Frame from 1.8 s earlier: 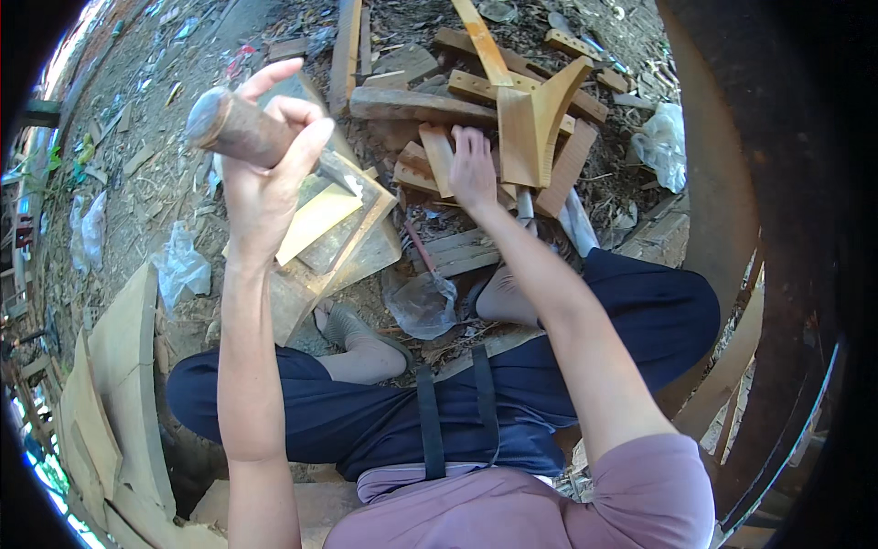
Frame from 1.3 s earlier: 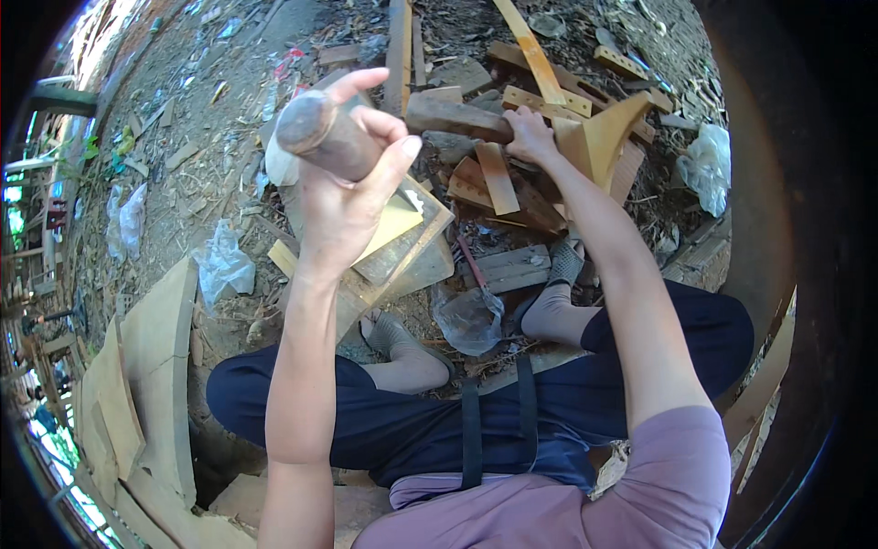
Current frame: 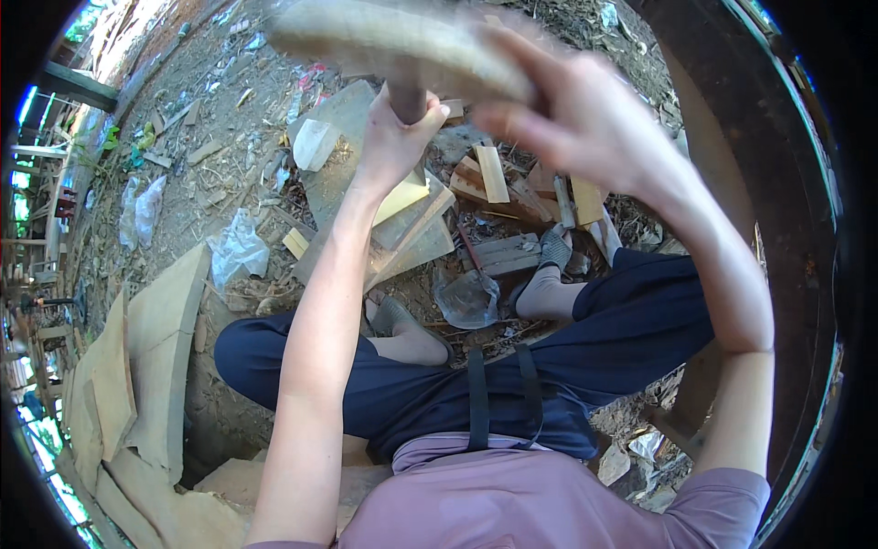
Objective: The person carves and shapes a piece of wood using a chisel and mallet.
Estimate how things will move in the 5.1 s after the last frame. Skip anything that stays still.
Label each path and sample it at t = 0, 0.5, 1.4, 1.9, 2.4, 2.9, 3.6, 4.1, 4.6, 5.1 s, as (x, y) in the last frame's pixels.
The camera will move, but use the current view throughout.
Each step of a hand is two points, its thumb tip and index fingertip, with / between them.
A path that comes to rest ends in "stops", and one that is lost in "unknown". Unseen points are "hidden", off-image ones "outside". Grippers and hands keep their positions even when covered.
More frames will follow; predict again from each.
chisel with wooden handle: (407, 99) (393, 102) (315, 187) (302, 203) (301, 193) (321, 166) (328, 164) (322, 158) (316, 152) (345, 146)
wooden club mallet: (480, 71) (476, 70) (511, 156) stops
flat yellow wood piece: (401, 198) (401, 198) (401, 198) (404, 210) (399, 232) (375, 225) (375, 225) (375, 204) (390, 201) (390, 189)
left hand: (447, 113)/(439, 78) (430, 118)/(422, 87) (271, 166)/(277, 161) (249, 190)/(255, 183) (252, 151)/(263, 146) (282, 115)/(287, 116) (286, 113)/(296, 123) unknown
right hand: (495, 118)/(486, 48) (481, 101)/(477, 13) (467, 161)/(465, 161) (401, 227)/(456, 184) (394, 245)/(407, 248) (407, 266)/(400, 263) (421, 262)/(413, 264) (365, 259)/(349, 231) (359, 240)/(356, 211) (376, 278)/(362, 254)

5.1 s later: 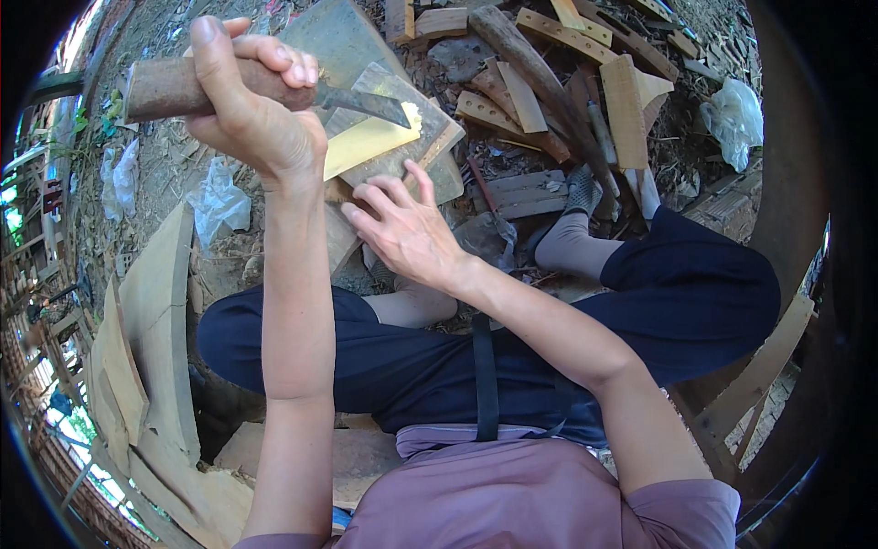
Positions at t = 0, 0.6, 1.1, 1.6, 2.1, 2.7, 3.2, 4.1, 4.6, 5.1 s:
chisel with wooden handle: (291, 93) (314, 87) (313, 88) (278, 114) (277, 134) (279, 147) (301, 108) (310, 108) (337, 91) (280, 44)
left hand: (197, 34)/(244, 24) (233, 21)/(276, 21) (237, 25)/(277, 23) (149, 112)/(184, 82) (166, 125)/(196, 109) (124, 142)/(159, 156) (178, 72)/(213, 90) (195, 63)/(230, 85) (270, 4)/(297, 42) outside/(327, 30)
right hand: (369, 233)/(349, 208) (433, 217)/(416, 197) (453, 199)/(442, 180) (465, 166)/(457, 155) (457, 152)/(463, 116) (426, 142)/(404, 152) (483, 150)/(472, 152) (478, 157)/(466, 158) (476, 159)/(465, 158) (503, 153)/(511, 141)

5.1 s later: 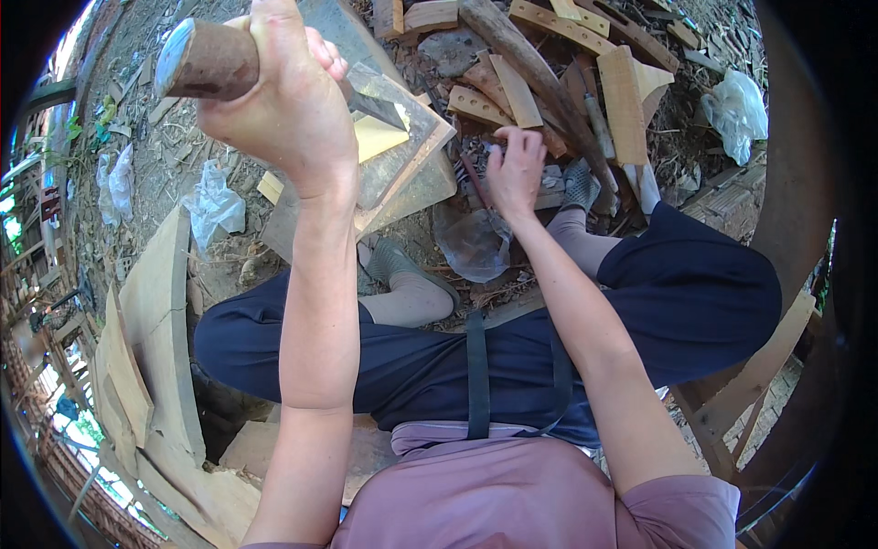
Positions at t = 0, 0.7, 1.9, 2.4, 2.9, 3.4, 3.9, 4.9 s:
chisel with wooden handle: (240, 65) (232, 61) (325, 15) (339, 42) (301, 42) (292, 22) (269, 67) (298, 95)
wooden club mallet: (535, 71) (527, 69) hidden hidden hidden hidden (550, 33) (552, 87)
flat yellow wood piece: (376, 137) (376, 137) (376, 137) (376, 137) (376, 137) (376, 137) (376, 137) (358, 146)
left hand: outside/(288, 44) outside/(275, 33) outside outside outside outside/(343, 22) (296, 12)/(297, 41) (240, 32)/(238, 59)
right hand: (495, 148)/(502, 135) (538, 101)/(551, 80) unknown

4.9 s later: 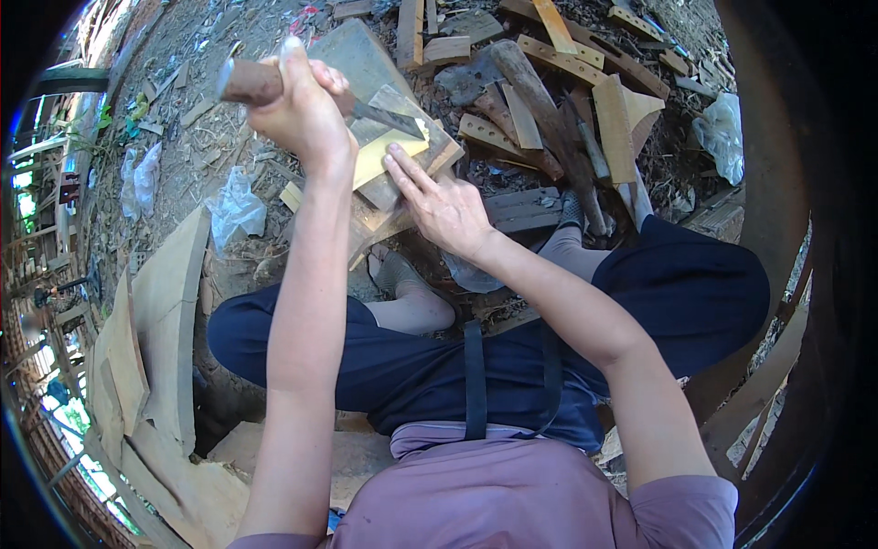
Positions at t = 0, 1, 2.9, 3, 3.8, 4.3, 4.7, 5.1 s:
chisel with wooden handle: (336, 100) (333, 100) (358, 118) (350, 115) (374, 107) (345, 106) (342, 87) (363, 101)
wooden club mallet: (546, 110) (546, 110) (546, 110) (546, 110) (525, 66) (558, 80) (563, 75) (551, 113)
flat yellow wood piece: (379, 156) (380, 158) hidden hidden (470, 142) stops
left hand: (296, 43)/(292, 65) (284, 31)/(282, 59) (386, 65)/(378, 94) (396, 66)/(384, 99) (424, 66)/(383, 56) (408, 58)/(366, 54) (394, 54)/(373, 63) (341, 34)/(335, 62)
right hand: (423, 202)/(393, 160) (423, 201)/(387, 157) (540, 137)/(553, 118) (547, 137)/(567, 116) (570, 164)/outside (557, 118)/(514, 3) (527, 112)/outside (533, 108)/(558, 78)

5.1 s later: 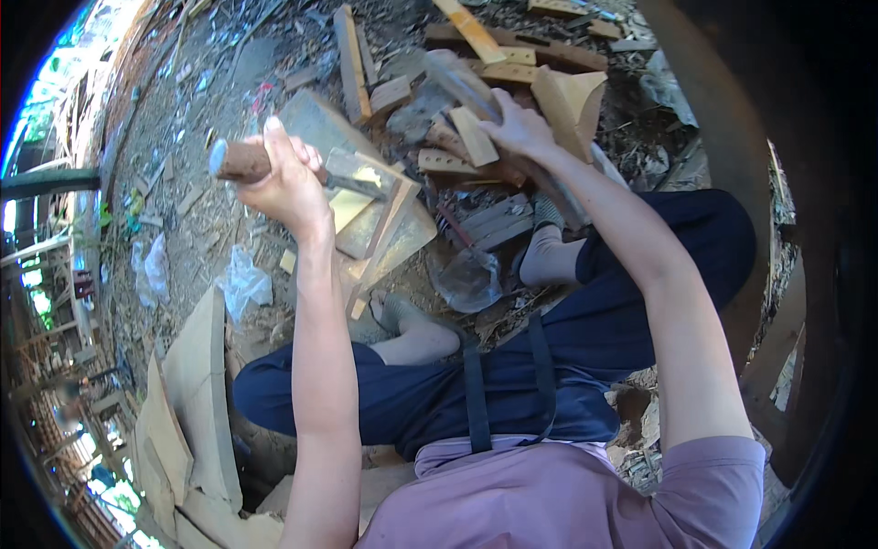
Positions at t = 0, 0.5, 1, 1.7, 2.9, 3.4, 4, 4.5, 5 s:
chisel with wooden handle: (309, 172) (288, 159) (272, 178) (305, 176) (274, 157) (301, 143) (321, 124) (308, 126) (277, 146)
wooden club mallet: (497, 124) (503, 124) (503, 124) (503, 124) (499, 120) (457, 81) (243, 76) (295, 96) (461, 79)
flat yellow wood piece: (348, 205) (348, 205) (341, 205) (351, 202) (307, 229) stops
left hand: (275, 121)/(277, 145) (245, 105)/(247, 125) (210, 135)/(221, 156) (260, 126)/(267, 152) (303, 117)/(300, 139) (318, 110)/(311, 133) (342, 100)/(327, 103) (337, 101)/(325, 108) (291, 111)/(288, 129)
right hand: (480, 124)/(497, 87) (383, 270)/(349, 247) (379, 249)/(348, 223) (378, 254)/(345, 225) (524, 150)/(528, 123) (446, 109)/(462, 84) (305, 156)/outside (342, 184)/(266, 1) (436, 99)/(457, 39)

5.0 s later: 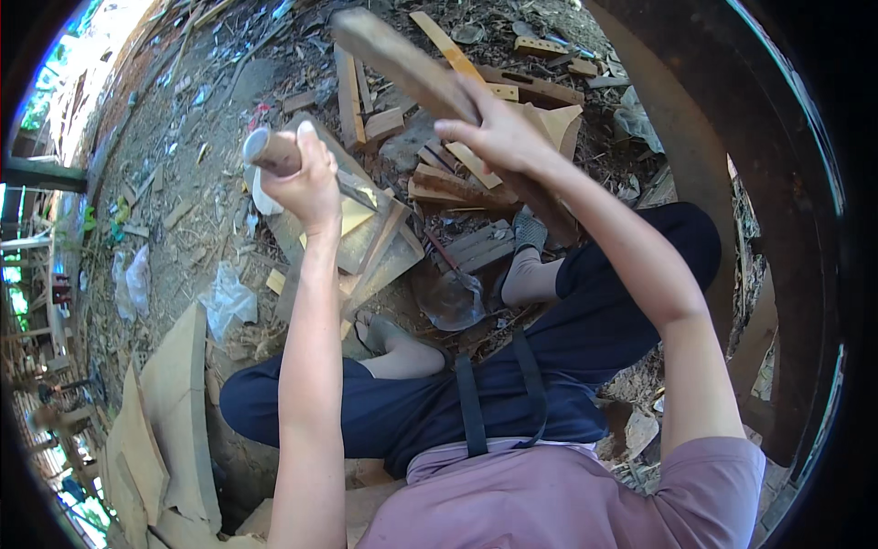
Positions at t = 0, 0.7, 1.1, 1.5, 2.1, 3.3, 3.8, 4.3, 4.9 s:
chisel with wooden handle: (291, 156) (295, 163) (261, 177) (304, 163) (310, 167) (307, 167) (289, 132) (314, 129) (314, 112)
wooden club mallet: (460, 110) (485, 149) (485, 149) (485, 149) (485, 149) (485, 149) (485, 149) (480, 155) (458, 134)
left hand: (307, 125)/(303, 141) (274, 113)/(270, 133) (222, 126)/(222, 146) (281, 107)/(279, 124) (287, 114)/(286, 132) (292, 119)/(292, 140) (316, 105)/(310, 122) (340, 110)/(325, 106) (338, 101)/(323, 98)
right hand: (437, 126)/(456, 74) (377, 277)/(347, 249) (352, 269)/(340, 232) (353, 269)/(341, 233) (351, 271)/(341, 234) (354, 270)/(342, 232) (476, 180)/(487, 157) (496, 171)/(504, 143) (450, 138)/(469, 142)

